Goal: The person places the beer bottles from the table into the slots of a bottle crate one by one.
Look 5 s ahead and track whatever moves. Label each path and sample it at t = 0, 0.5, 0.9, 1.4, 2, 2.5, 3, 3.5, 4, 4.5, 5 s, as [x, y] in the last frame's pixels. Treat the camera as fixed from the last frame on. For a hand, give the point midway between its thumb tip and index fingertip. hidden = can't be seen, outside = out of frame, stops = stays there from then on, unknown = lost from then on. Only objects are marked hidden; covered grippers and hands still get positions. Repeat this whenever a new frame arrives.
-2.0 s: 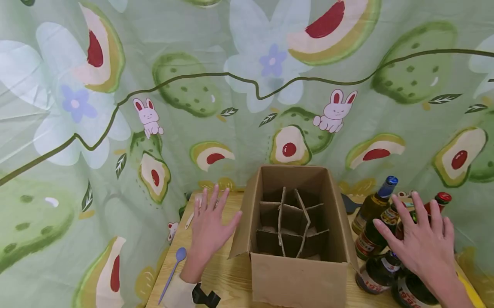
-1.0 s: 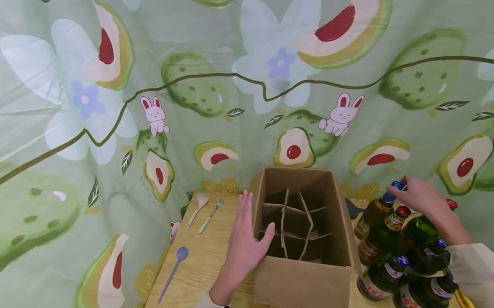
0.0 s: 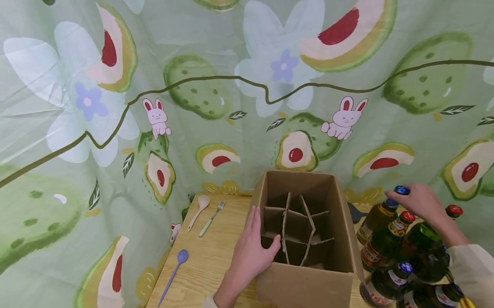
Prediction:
golden beer bottle with blue cap: [380, 217] [379, 215] [382, 197] [384, 149] [346, 128] [306, 152] [287, 170] [278, 181] [275, 192] stops
left hand: [269, 217] [270, 218] [271, 218] [272, 219] [273, 220] [276, 224] stops
right hand: [393, 197] [393, 193] [400, 170] [408, 111] [362, 81] [315, 113] [289, 137] [280, 162] [278, 181] [277, 181] [280, 172]

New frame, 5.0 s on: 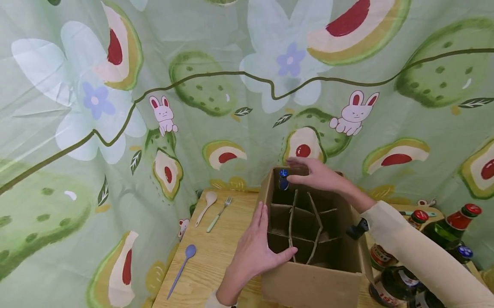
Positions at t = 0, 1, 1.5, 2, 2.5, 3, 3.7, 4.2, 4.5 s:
green Wusu beer bottle with yellow neck label: [392, 245] [392, 245] [392, 245] [394, 241] [393, 240] [391, 240] [389, 238] [400, 212] [406, 192]
right hand: [286, 169] [382, 184] [416, 204] [410, 220] [406, 214] [406, 210] [410, 215] [432, 183] [439, 157]

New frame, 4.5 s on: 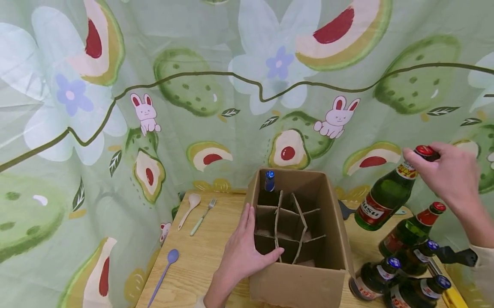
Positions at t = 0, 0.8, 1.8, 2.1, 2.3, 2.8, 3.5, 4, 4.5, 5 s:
green Wusu beer bottle with yellow neck label: [389, 192] [354, 150] [315, 177] [314, 183] [313, 188] [310, 196] stops
right hand: [413, 160] [375, 107] [324, 151] [324, 159] [322, 166] [316, 180] [312, 185] [327, 176] [392, 177] [429, 200]

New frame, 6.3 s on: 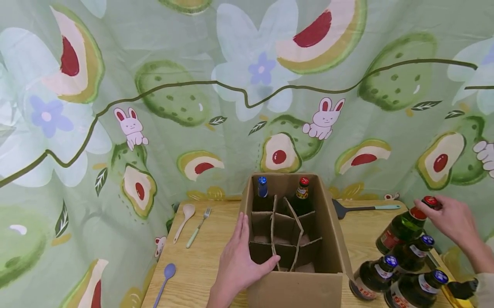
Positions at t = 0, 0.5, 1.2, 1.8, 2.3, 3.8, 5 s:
green beer bottle with red neck label: [403, 229] [409, 216] [418, 168] [374, 147] [312, 170] [262, 211] [261, 223]
right hand: [420, 206] [428, 189] [447, 125] [399, 98] [320, 127] [264, 189] [267, 183]

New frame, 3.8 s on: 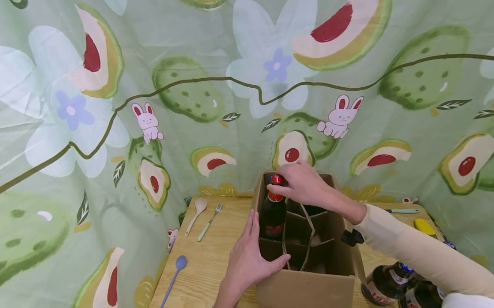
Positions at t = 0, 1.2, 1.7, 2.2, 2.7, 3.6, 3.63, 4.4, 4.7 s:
green beer bottle with red neck label: [274, 210] [272, 221] stops
dark brown beer bottle with blue cap: [385, 283] [385, 283] [385, 283] [385, 283] [389, 281] [383, 281] [382, 281] [395, 260] [398, 244]
right hand: [276, 187] [279, 181] [361, 193] [412, 249] [398, 260] [392, 260] [393, 260] [415, 236] [417, 216]

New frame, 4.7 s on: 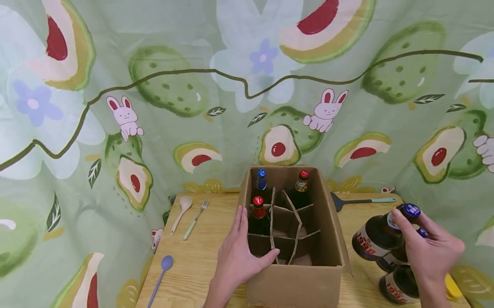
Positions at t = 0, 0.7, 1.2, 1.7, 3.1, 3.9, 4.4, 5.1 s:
dark brown beer bottle with blue cap: [381, 234] [357, 198] [306, 195] [290, 207] [288, 224] stops
right hand: [398, 207] [357, 161] [304, 164] [286, 184] [288, 221] [288, 222] [282, 202] [349, 220]

